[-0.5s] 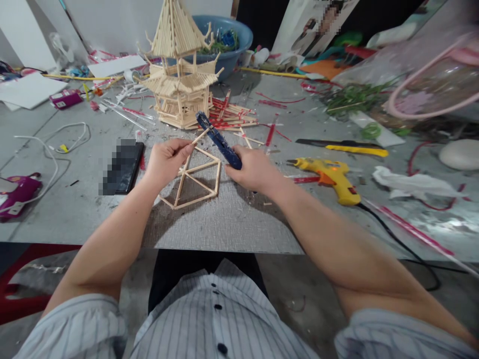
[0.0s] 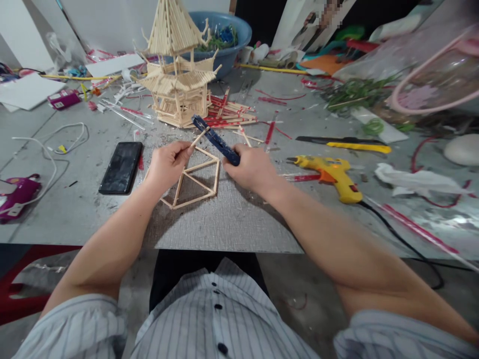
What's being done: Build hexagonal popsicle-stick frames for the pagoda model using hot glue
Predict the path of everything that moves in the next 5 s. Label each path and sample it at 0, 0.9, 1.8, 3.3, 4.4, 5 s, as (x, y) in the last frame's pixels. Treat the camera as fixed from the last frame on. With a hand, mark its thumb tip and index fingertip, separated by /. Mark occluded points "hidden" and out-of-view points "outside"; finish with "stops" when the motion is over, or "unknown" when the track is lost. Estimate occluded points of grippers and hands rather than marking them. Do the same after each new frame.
thin wooden stick: (197, 140) (195, 141) (191, 141) (187, 142) stops
left hand: (191, 149)/(193, 150) (190, 150)/(193, 155) (187, 150)/(189, 153) (183, 147)/(183, 153) (182, 148)/(182, 157) (183, 148)/(182, 159)
right hand: (224, 162)/(225, 160) (221, 159)/(226, 157) (227, 168)/(226, 158) (223, 188)/(218, 146) (219, 162)/(225, 163) (219, 160)/(226, 162)

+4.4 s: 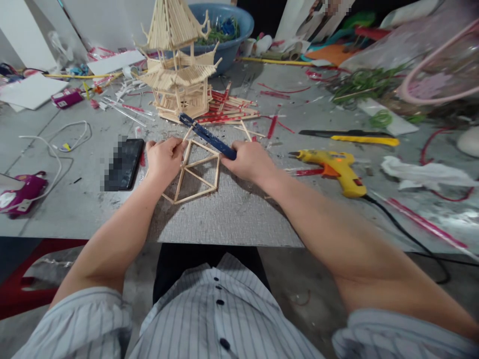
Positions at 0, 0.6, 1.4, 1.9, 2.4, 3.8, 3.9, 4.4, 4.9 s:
blue pipe cutter: (208, 137) (208, 137) (220, 124) (216, 132) (216, 132) (215, 137) (215, 136) (215, 137) (219, 133)
thin wooden stick: (186, 137) (187, 135) (195, 168) (197, 189) (199, 191) (196, 194) (196, 194) (195, 194) (199, 187)
left hand: (183, 144)/(183, 153) (183, 144)/(183, 155) (195, 173)/(192, 180) (198, 193)/(190, 200) (198, 197)/(207, 194) (194, 197)/(211, 201) (195, 196)/(211, 200) (195, 197)/(199, 200) (197, 188)/(197, 192)
right hand: (219, 157)/(226, 159) (220, 156)/(227, 158) (226, 152)/(229, 150) (222, 157)/(228, 151) (223, 157)/(228, 152) (223, 159)/(228, 153) (222, 160)/(228, 153) (223, 159)/(228, 152) (227, 156)/(230, 147)

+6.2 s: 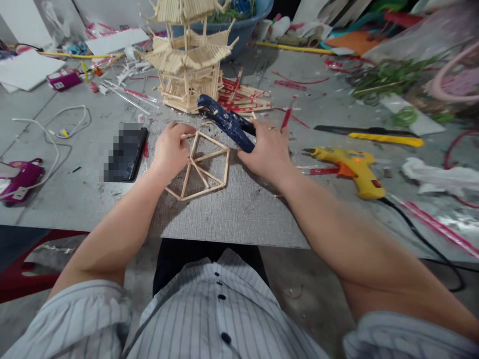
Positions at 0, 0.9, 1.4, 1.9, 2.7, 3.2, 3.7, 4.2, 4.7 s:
blue pipe cutter: (227, 123) (232, 116) (220, 127) (220, 126) (218, 130) (219, 128) (228, 123) (224, 126) (223, 127)
thin wooden stick: (187, 136) (193, 150) (193, 127) (194, 124) (195, 137) (196, 137) (189, 121) (199, 124) (199, 124)
left hand: (181, 145)/(198, 136) (202, 152)/(202, 154) (187, 133)/(194, 127) (190, 132)/(194, 132) (191, 142)/(201, 131) (197, 143)/(202, 124) (188, 120)/(193, 129) (196, 127)/(202, 138) (199, 123)/(205, 137)
right hand: (236, 149)/(247, 123) (238, 147)/(244, 121) (236, 152)/(240, 118) (236, 152)/(239, 121) (230, 146)/(242, 110) (234, 144)/(246, 109) (240, 151)/(245, 119) (237, 160)/(235, 156) (239, 163)/(240, 158)

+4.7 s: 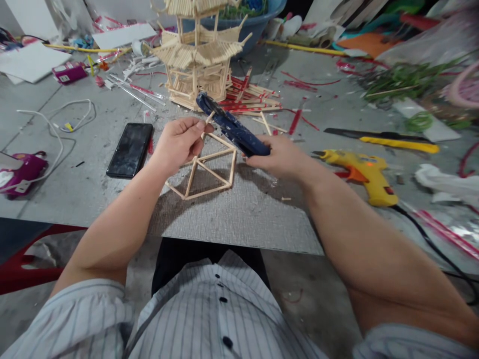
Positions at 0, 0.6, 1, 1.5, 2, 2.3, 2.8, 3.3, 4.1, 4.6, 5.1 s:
blue pipe cutter: (232, 126) (230, 130) (229, 129) (227, 130) (246, 109) (254, 100) (244, 112) (243, 112) stops
thin wooden stick: (207, 121) (206, 123) (205, 123) (205, 123) (204, 126) (210, 150) (209, 183) (210, 185) stops
left hand: (208, 120)/(212, 135) (203, 125)/(212, 135) (204, 125)/(209, 137) (203, 125)/(207, 137) (202, 128)/(207, 138) (211, 154)/(208, 160) (214, 185)/(210, 185) (215, 188)/(210, 189) stops
right hand: (246, 163)/(248, 158) (244, 163)/(247, 160) (239, 161)/(246, 161) (234, 159)/(248, 161) (245, 143)/(251, 147) (250, 139)/(252, 141) (247, 146)/(250, 142) stops

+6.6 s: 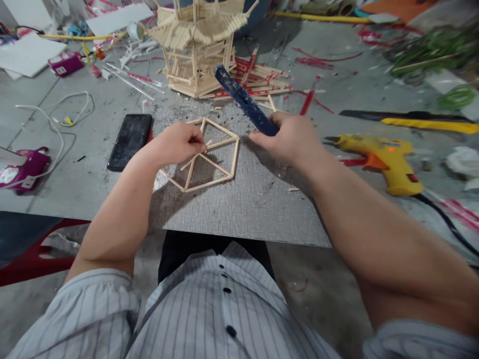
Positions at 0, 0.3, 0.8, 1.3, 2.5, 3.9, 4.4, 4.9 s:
blue pipe cutter: (245, 102) (260, 88) (253, 92) (249, 113) (257, 109) (254, 116) (255, 115) (259, 112)
thin wooden stick: (196, 155) (191, 122) (189, 126) (204, 144) (220, 190) (216, 198) stops
hexagonal wooden stick frame: (198, 153) (198, 153) (193, 152) (200, 158) (198, 168) stops
left hand: (202, 148)/(200, 153) (195, 132)/(197, 123) (188, 137)/(192, 126) (203, 143)/(210, 126) (223, 188)/(231, 186) (221, 201)/(217, 202) (224, 199)/(215, 202) (221, 197)/(213, 201)
right hand: (249, 135)/(256, 136) (246, 132)/(252, 137) (244, 140)/(240, 140) (265, 154)/(246, 158) (264, 149)/(248, 153) (261, 147)/(249, 155) (263, 149)/(248, 157) (257, 148)/(243, 154)

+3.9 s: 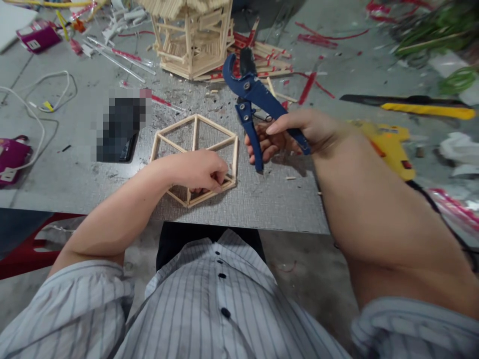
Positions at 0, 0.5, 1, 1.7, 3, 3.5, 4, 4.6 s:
blue pipe cutter: (253, 98) (254, 96) (258, 93) (257, 91) hidden (422, 6) (321, 48) (323, 45)
thin wooden stick: (212, 188) (212, 188) (210, 187) (210, 185) (214, 169) (211, 145) (201, 120) (208, 165)
left hand: (216, 191)/(212, 192) (219, 189)/(211, 192) (217, 187)/(209, 191) (214, 184)/(208, 191) (220, 168)/(212, 175) (226, 141)/(214, 149) (212, 126)/(204, 116) (213, 167)/(214, 168)
right hand: (258, 134)/(245, 143) (261, 136)/(245, 145) (254, 135)/(239, 142) (247, 135)/(242, 141) (394, 3)/(379, 31) (354, 72)/(411, 55) (301, 71)/(346, 47) (361, 150)/(389, 151)

